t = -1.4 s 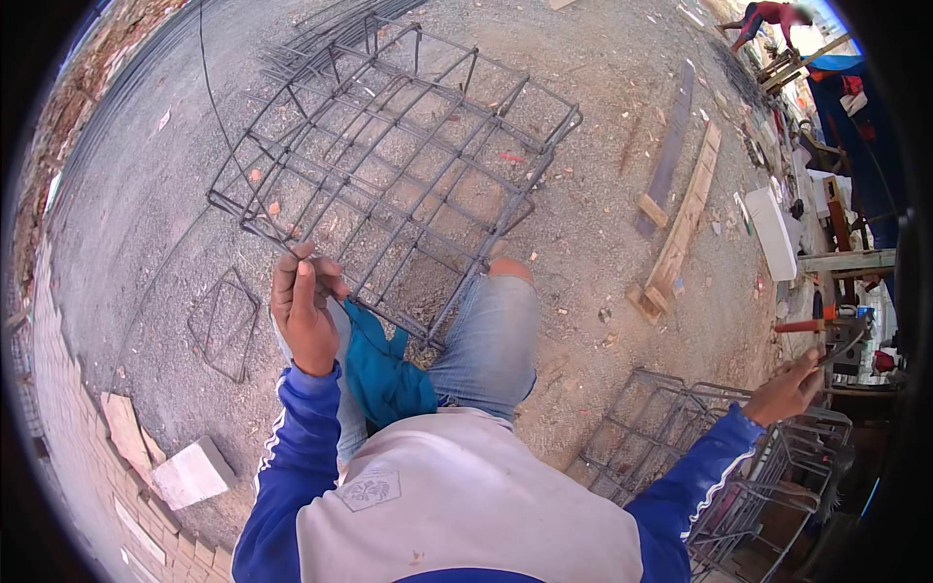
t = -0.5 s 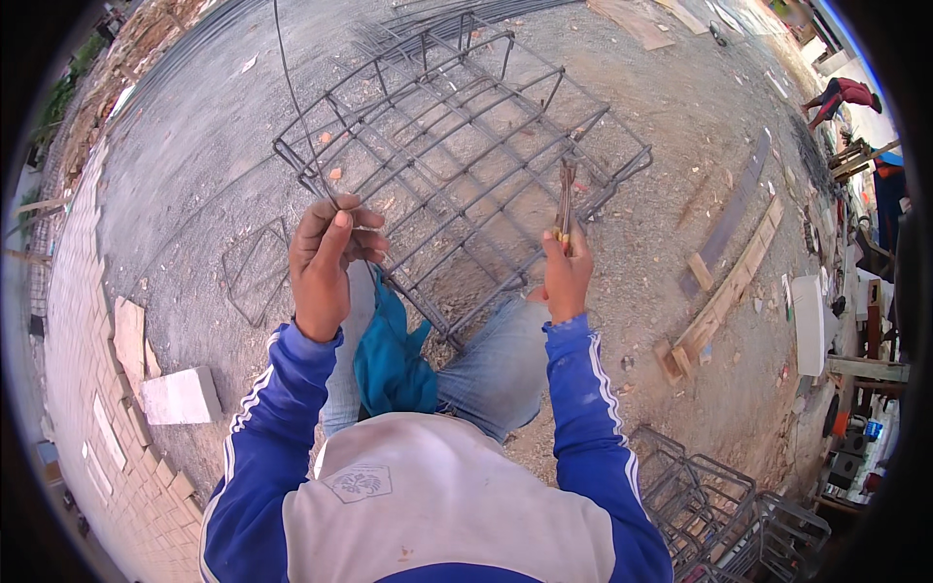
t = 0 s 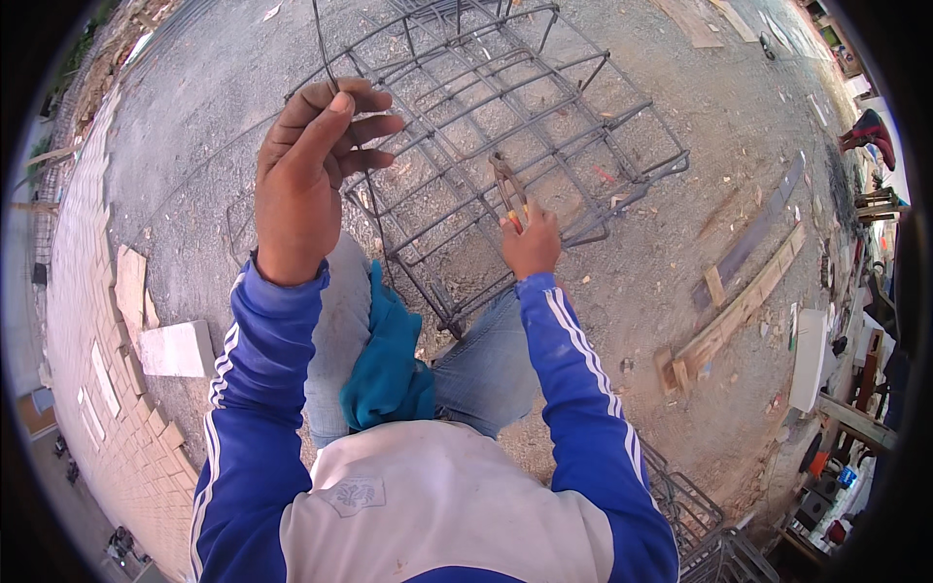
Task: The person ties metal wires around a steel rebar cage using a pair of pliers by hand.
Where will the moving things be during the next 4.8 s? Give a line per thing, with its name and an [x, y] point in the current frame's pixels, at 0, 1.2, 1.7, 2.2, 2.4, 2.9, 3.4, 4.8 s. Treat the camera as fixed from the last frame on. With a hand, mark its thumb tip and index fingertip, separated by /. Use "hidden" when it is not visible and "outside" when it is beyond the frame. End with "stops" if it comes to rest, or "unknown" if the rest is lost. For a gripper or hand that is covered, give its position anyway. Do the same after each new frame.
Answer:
red-handled pliers: [513, 201] [524, 212] [532, 204] [522, 223] stops
long thin tie wire: [335, 90] [479, 46] [452, 45] [452, 83] [479, 105] [539, 87] [578, 175] [563, 140]
left hand: [338, 100]/[364, 91] [477, 59]/[499, 63] [454, 47]/[480, 49] [439, 42]/[460, 47] [469, 51]/[495, 61] [478, 55]/[500, 69] [576, 156]/[567, 154] [548, 127]/[550, 113]
right hand: [507, 223]/[534, 195] [516, 231]/[539, 210] [522, 229]/[549, 207] [511, 194]/[525, 182] [462, 178]/[460, 174] [603, 232]/[602, 228] [595, 223]/[603, 211] [596, 204]/[600, 193]

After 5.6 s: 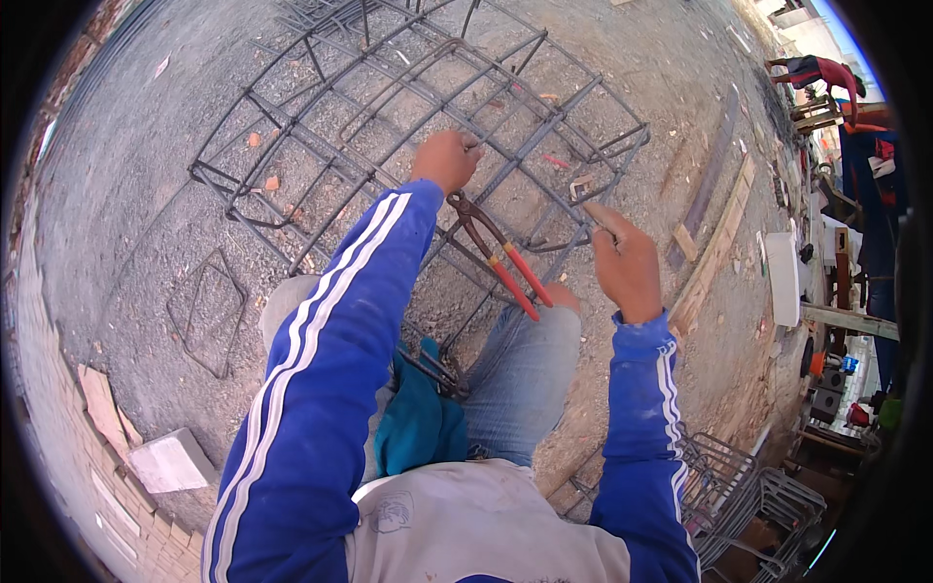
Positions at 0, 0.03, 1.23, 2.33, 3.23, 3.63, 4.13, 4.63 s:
long thin tie wire: [536, 172] [536, 171] [507, 145] [611, 138] [621, 167] [617, 148] [616, 160] [626, 162]
right hand: [600, 229]/[592, 204] [597, 227]/[588, 202] [526, 146]/[514, 145] [521, 145]/[527, 139] [508, 146]/[518, 141] [514, 148]/[522, 143] [516, 140]/[521, 136] [500, 134]/[508, 132]

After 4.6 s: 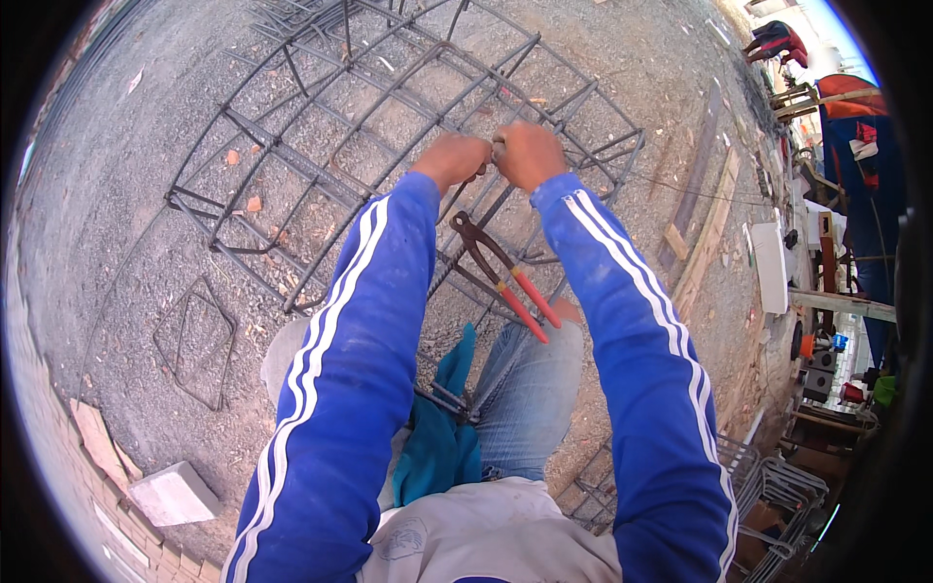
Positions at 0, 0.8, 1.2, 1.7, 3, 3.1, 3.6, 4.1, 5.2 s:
long thin tie wire: [627, 173] [621, 147] [485, 149] [478, 155] [474, 160] [474, 158] [472, 159] [482, 155] [625, 226]
right hand: [496, 147]/[503, 144] [494, 162]/[501, 156] [484, 150]/[498, 154] [482, 142]/[497, 142] [479, 151]/[480, 150] [477, 155]/[477, 150] [476, 160]/[481, 142] [480, 149]/[491, 140] [481, 153]/[497, 155]

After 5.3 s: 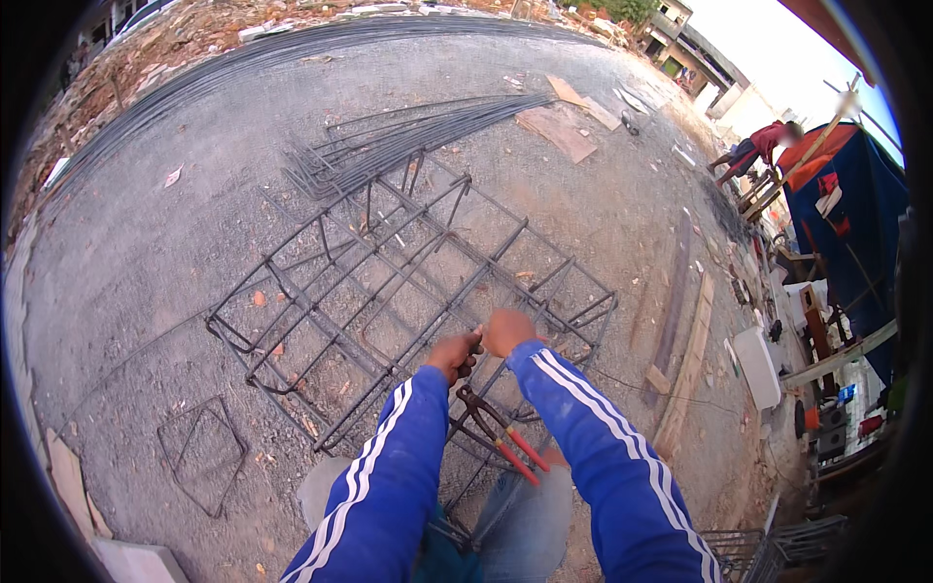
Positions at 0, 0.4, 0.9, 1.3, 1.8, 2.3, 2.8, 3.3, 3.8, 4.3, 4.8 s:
red-handled pliers: [499, 433] [499, 433] [499, 433] [490, 425] [533, 336] [544, 286] [534, 286] [540, 310] [546, 325] [535, 308] [534, 289]
long thin tie wire: [609, 377] [594, 317] [499, 338] [536, 366] [532, 363] [536, 363] [527, 363] [525, 365] [569, 413] [581, 407] [594, 387]
right hand: [481, 330]/[495, 330] [505, 334]/[510, 328] [510, 330]/[514, 328] [494, 428]/[503, 386] [530, 365]/[524, 333] [567, 286]/[527, 275] [552, 282]/[514, 276] [562, 305]/[541, 298] [561, 352]/[568, 335] [562, 312]/[547, 287] [566, 276]/[541, 269]

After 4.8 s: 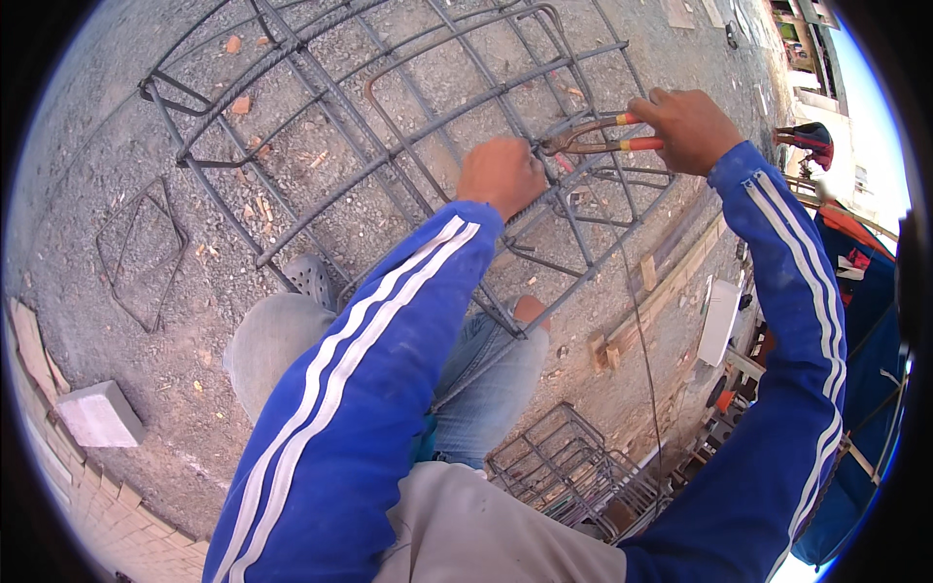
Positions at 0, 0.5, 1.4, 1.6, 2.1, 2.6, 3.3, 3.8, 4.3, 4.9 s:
red-handled pliers: [620, 133] [613, 157] [624, 196] [634, 199] [619, 203] [611, 213] [622, 201] [629, 187] [627, 174] [617, 154]
long thin tie wire: [631, 284] [660, 262] [678, 173] [687, 179] [658, 212] [634, 215] [610, 183] [611, 188] [621, 241] [630, 240]
left hand: [529, 165]/[516, 165] [527, 158]/[517, 157] [594, 142]/[612, 165] [605, 151]/[615, 163] [590, 142]/[612, 174] [575, 148]/[604, 171] [585, 146]/[613, 169] [596, 154]/[629, 177] [602, 171]/[573, 165] [483, 178]/[479, 87]
right hand: [661, 141]/[639, 116] [651, 183]/[643, 159] [623, 196]/[615, 221] [670, 159]/[664, 180] [634, 229]/[635, 175] [630, 229]/[623, 217] [658, 249]/[637, 177] [650, 208]/[646, 179] [661, 191]/[658, 174] [666, 175]/[656, 155]

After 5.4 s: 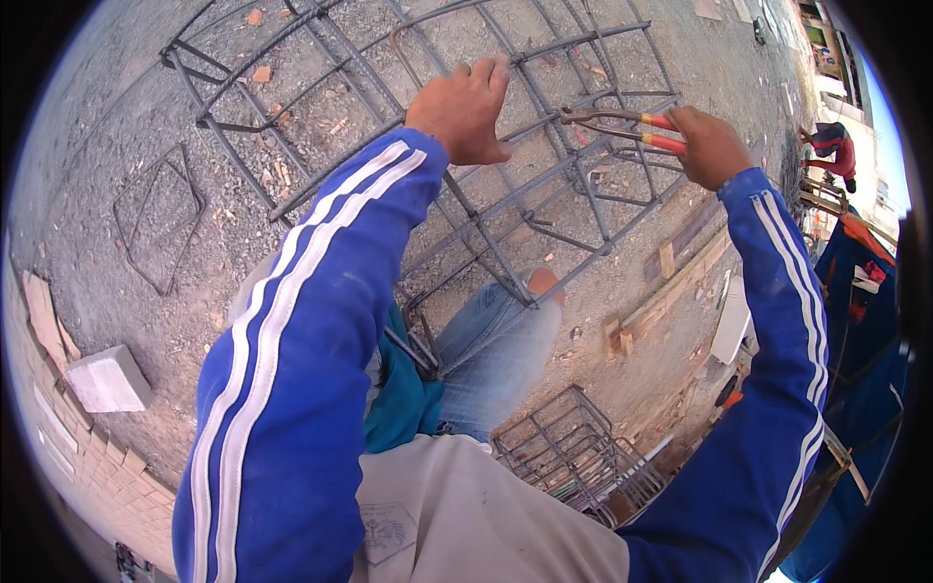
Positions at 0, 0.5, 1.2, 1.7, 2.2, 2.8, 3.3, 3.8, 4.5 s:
red-handled pliers: [643, 128] [610, 186] [582, 203] [581, 183] [593, 195] [595, 183] [554, 205] [591, 212] [585, 207]
long thin tie wire: [624, 240] [587, 303] [565, 324] [589, 374] [667, 323] [689, 316] [643, 386] [649, 353] hidden
left hand: [501, 141]/[500, 56] [500, 152]/[496, 64] [515, 184]/[485, 102] [636, 190]/[554, 188] [569, 148]/[569, 184] [586, 153]/[589, 166] [558, 187]/[560, 211] [568, 160]/[575, 192] [558, 159]/[538, 175]
right hand: [684, 141]/[672, 120] [611, 241]/[625, 244] [580, 204]/[569, 247] [579, 192]/[590, 243] [596, 201]/[595, 247] [630, 238]/[641, 198] [586, 268]/[604, 263] [606, 225]/[598, 255] [605, 229]/[580, 243]

